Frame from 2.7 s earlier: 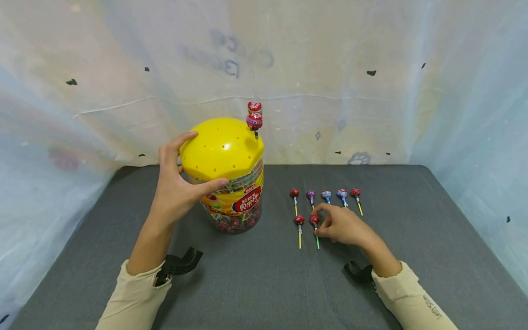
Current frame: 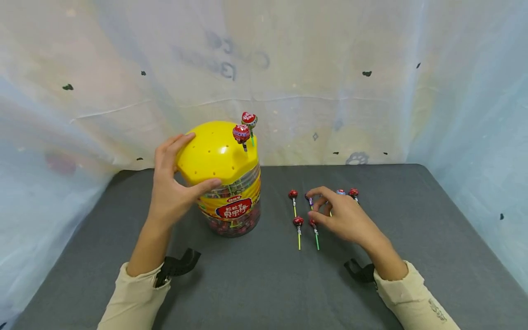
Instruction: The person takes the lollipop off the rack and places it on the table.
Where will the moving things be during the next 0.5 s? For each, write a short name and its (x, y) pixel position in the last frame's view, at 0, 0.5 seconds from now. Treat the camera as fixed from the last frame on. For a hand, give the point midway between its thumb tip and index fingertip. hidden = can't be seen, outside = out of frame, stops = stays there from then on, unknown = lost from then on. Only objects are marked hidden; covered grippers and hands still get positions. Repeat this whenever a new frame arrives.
right hand: (305, 207) (260, 151)

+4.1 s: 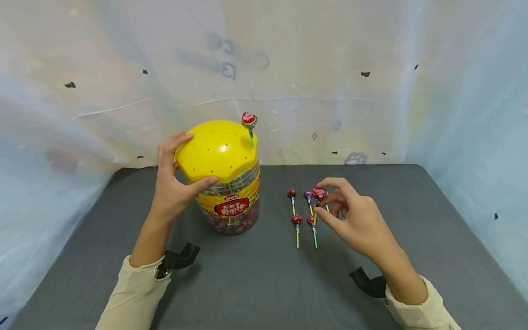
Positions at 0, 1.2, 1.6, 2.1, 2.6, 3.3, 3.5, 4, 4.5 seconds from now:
red lollipop with yellow stick: (318, 201) (333, 199) (334, 203) (333, 208) (334, 212) (332, 223) stops
right hand: (314, 201) (330, 199) (330, 202) (328, 208) (330, 212) (328, 221) stops

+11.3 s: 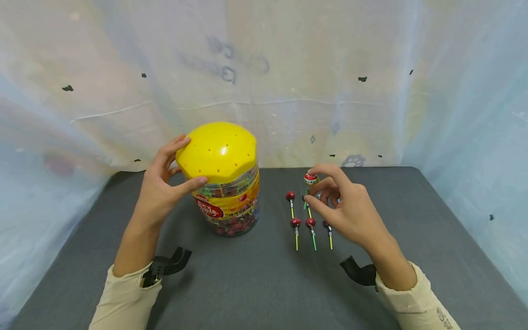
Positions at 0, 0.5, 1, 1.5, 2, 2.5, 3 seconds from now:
red and green lollipop with green stick: (309, 186) (321, 202) (338, 196) (347, 195) (350, 205) (346, 217) (344, 225)
right hand: (305, 188) (318, 204) (335, 197) (343, 195) (345, 206) (343, 215) (340, 226)

